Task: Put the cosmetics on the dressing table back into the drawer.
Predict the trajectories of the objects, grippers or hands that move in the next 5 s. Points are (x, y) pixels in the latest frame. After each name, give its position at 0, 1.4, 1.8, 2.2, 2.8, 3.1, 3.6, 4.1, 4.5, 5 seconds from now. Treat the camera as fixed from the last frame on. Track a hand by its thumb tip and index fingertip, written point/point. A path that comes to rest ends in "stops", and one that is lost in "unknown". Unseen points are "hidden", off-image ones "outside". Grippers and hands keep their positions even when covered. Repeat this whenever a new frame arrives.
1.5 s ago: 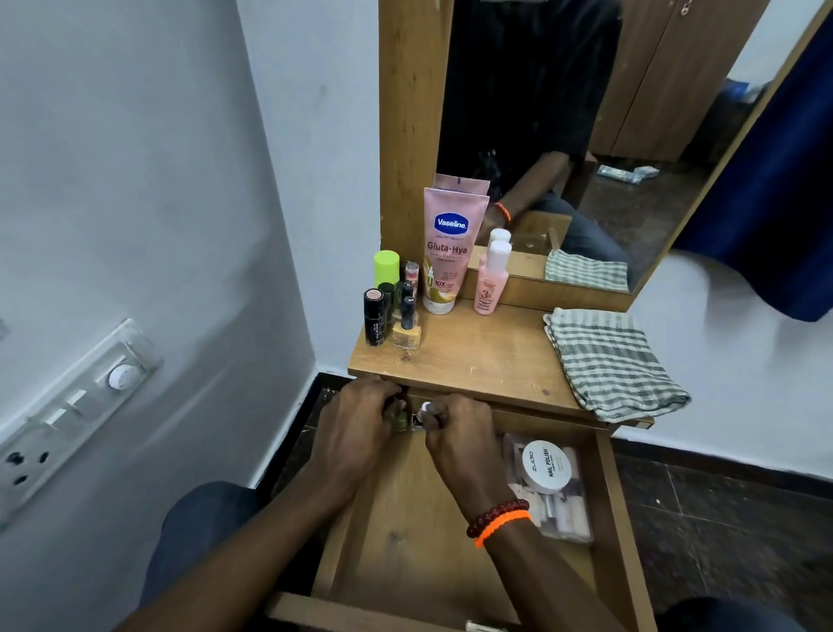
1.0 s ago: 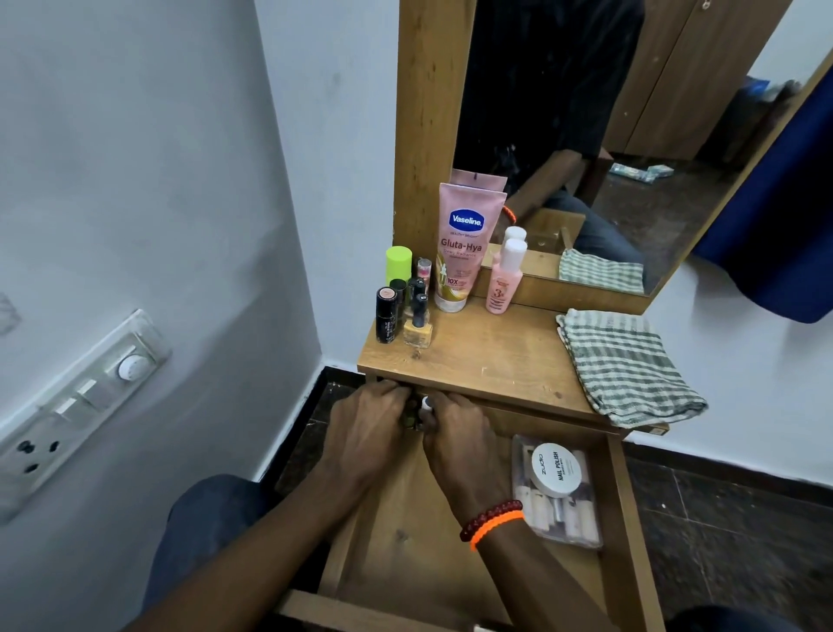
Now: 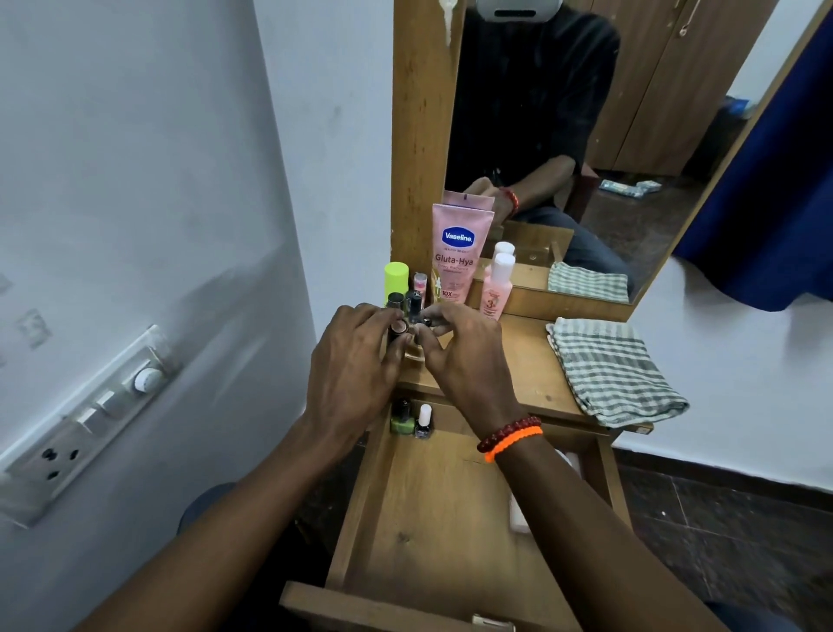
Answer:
black lipstick with pink top label: (397, 335) (394, 424) stops
yellow nail polish with black cap: (416, 343) (416, 435) (420, 429) stops
slim cosmetic vial with black cap: (394, 313) (394, 313) (394, 309) (383, 332) (392, 447) (396, 448) (393, 445) stops
clear square nail polish with black cap: (414, 306) (414, 306) (411, 311) (423, 333) (421, 450) stops
dark glitter nail polish with black cap: (394, 301) (394, 301) (394, 301) (394, 301) (394, 301) (394, 301) (394, 301) (399, 315) (400, 330) (393, 459)
silver glitter nail polish with black cap: hidden hidden hidden (415, 309) (415, 309) (415, 309) (415, 309) (418, 315) (443, 338) (422, 468)
left hand: (401, 339)/(392, 318) (399, 412)/(400, 402) (399, 312)/(392, 297) (394, 335)/(391, 317) (391, 445)/(396, 448) (389, 446)/(399, 451) (400, 386)/(401, 384) (398, 320)/(398, 308) (409, 333)/(398, 316) (401, 467)/(397, 435)
right hand: (422, 323)/(426, 310) (416, 422)/(423, 418) (421, 313)/(419, 284) (429, 316)/(430, 302) (430, 437)/(430, 445) (427, 448)/(424, 453) (423, 362)/(425, 363) (419, 311)/(423, 305) (439, 339)/(443, 327) (420, 472)/(421, 468)

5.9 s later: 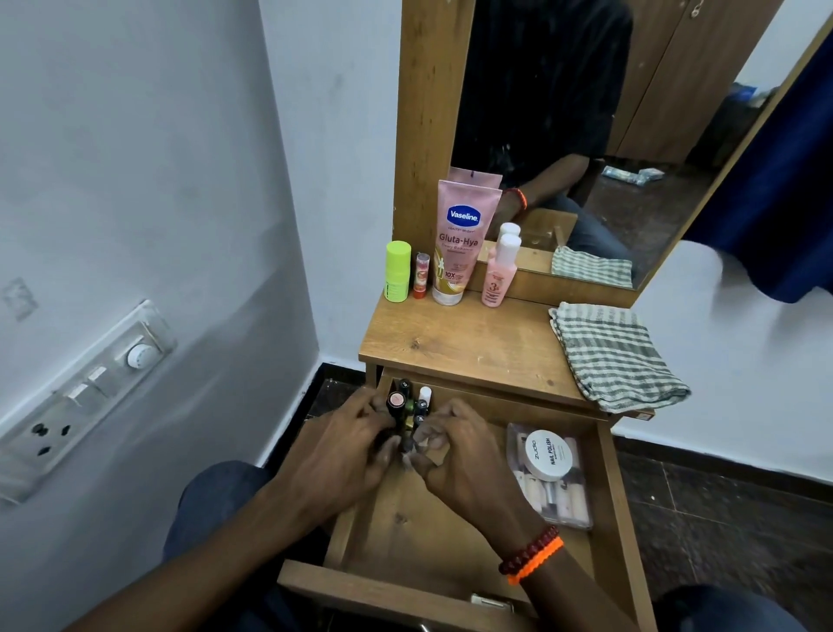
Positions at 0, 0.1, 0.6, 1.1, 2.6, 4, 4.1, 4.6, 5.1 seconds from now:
lime green cosmetic stick: (397, 271) (397, 271) (400, 263) (389, 288) (387, 467) stops
red lip balm with pink cap: (420, 275) (420, 275) (420, 288) (420, 301) (416, 469) stops
small black bottle with white label: hidden hidden hidden (400, 264) (400, 264) (393, 256) (394, 257) (386, 271) (391, 520)
small glitter bottle with gray cap: hidden hidden hidden (419, 270) (419, 270) hidden hidden (405, 285) (439, 507)
left hand: (396, 439)/(391, 433) (391, 401)/(390, 396) (408, 272)/(394, 235) (404, 290)/(388, 259) (402, 480)/(401, 425) (397, 266)/(398, 257) (397, 265)/(397, 255) (396, 264)/(390, 257) (403, 525)/(398, 508)
right hand: (409, 456)/(416, 448) (409, 432)/(423, 423) (417, 274)/(423, 237) (425, 293)/(431, 286) (413, 479)/(416, 465) (411, 273)/(414, 270) (409, 275)/(409, 270) (403, 287)/(400, 274) (441, 512)/(439, 500)

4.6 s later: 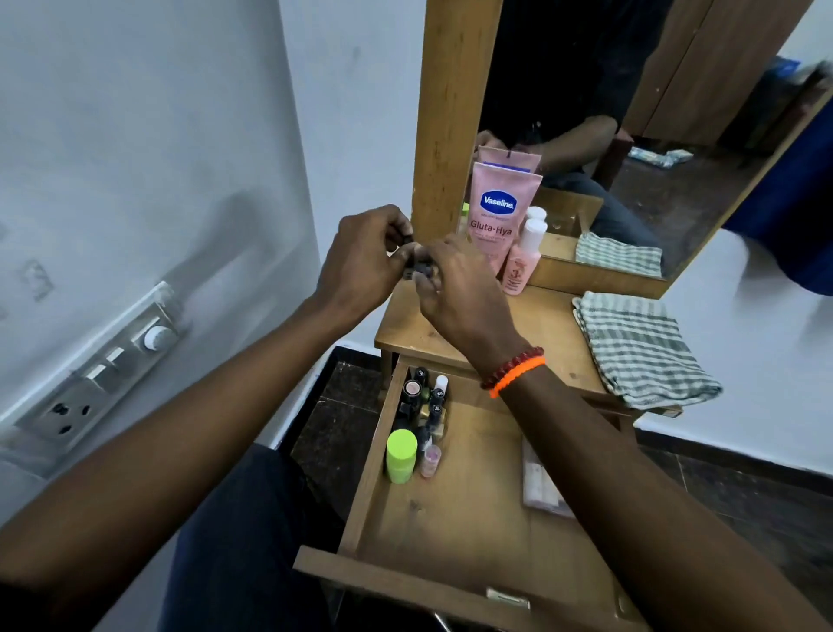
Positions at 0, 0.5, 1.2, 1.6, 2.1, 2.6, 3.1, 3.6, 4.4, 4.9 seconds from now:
small black bottle with white label: (405, 254) (406, 508) (387, 484) stops
small glitter bottle with gray cap: (424, 270) (456, 499) (418, 501) (417, 502) (416, 501) (407, 495) (412, 490) stops
pink Vaseline lotion tube: (495, 225) (495, 225) (495, 225) (495, 225) (495, 225) (495, 225) (495, 225) (492, 224) (553, 499) (528, 555)
left hand: (415, 247)/(409, 240) (419, 515)/(415, 498) (400, 486)/(404, 475) (394, 497)/(403, 483) (387, 485)/(395, 475) (381, 488)/(385, 476) (385, 470)/(388, 464) (508, 274)/(478, 251) (502, 510)/(479, 476) (481, 552)/(483, 517)
right hand: (422, 271)/(419, 258) (457, 503)/(456, 491) (418, 504)/(415, 495) (416, 508)/(413, 498) (423, 507)/(430, 506) (428, 500)/(422, 504) (428, 504)/(429, 505) (532, 170)/(522, 155) (574, 479)/(552, 459) (556, 527)/(529, 516)

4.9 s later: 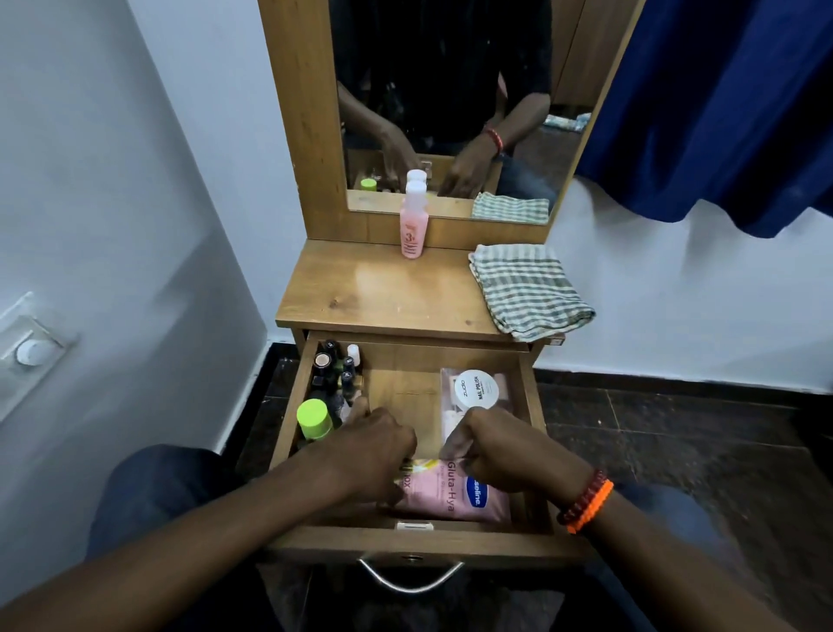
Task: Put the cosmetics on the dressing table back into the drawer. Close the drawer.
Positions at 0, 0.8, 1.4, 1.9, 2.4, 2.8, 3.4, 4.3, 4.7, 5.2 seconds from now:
pink Vaseline lotion tube: (445, 490) (428, 489) stops
small pink bottle with white cap: (414, 222) (414, 222) (414, 222) (423, 258) (418, 402) (417, 391) (416, 388) (414, 358) stops
wooden drawer with metal handle: (413, 447) (413, 447) (413, 447) (413, 447) (413, 447) (413, 447) (413, 447) (412, 457) (413, 411) (418, 365)
left hand: (398, 496)/(399, 465) (426, 403)/(435, 381) (422, 236)/(407, 231) (430, 274)/(413, 275) (418, 399)/(406, 416) (412, 400)/(410, 414) (426, 407)/(412, 406) (363, 548)/(364, 511) (367, 482)/(367, 447) (376, 391)/(368, 321)
right hand: (467, 461)/(444, 456) (444, 377)/(439, 365) (424, 198)/(416, 188) (423, 237)/(429, 212) (415, 376)/(425, 379) (414, 372)/(427, 380) (425, 381)/(438, 383) (438, 542)/(438, 539) (439, 482)/(443, 474) (443, 393)/(448, 357)

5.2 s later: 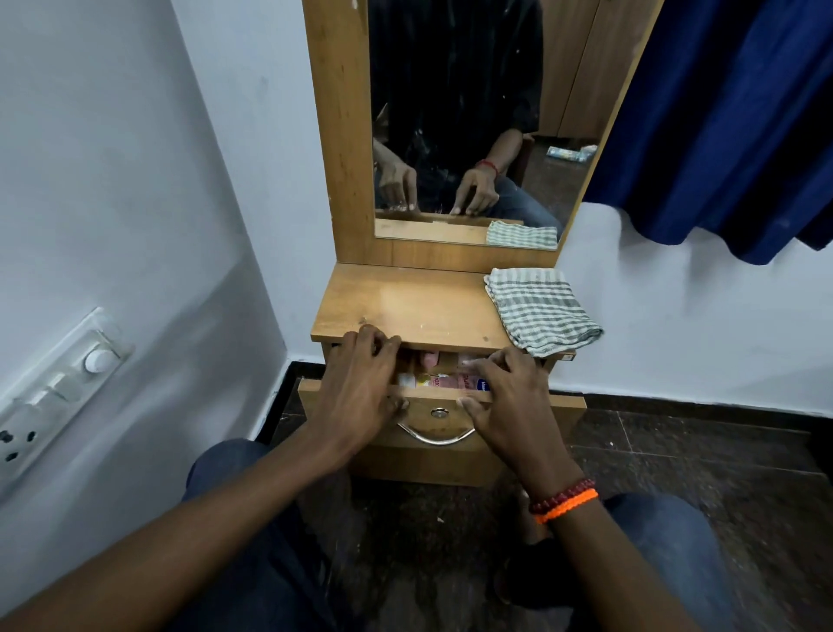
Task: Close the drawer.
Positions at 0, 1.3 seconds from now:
wooden drawer with metal handle: (440, 378) (434, 362)
left hand: (402, 400)/(395, 336) (420, 347)/(403, 294)
right hand: (464, 403)/(468, 370) (442, 352)/(454, 322)

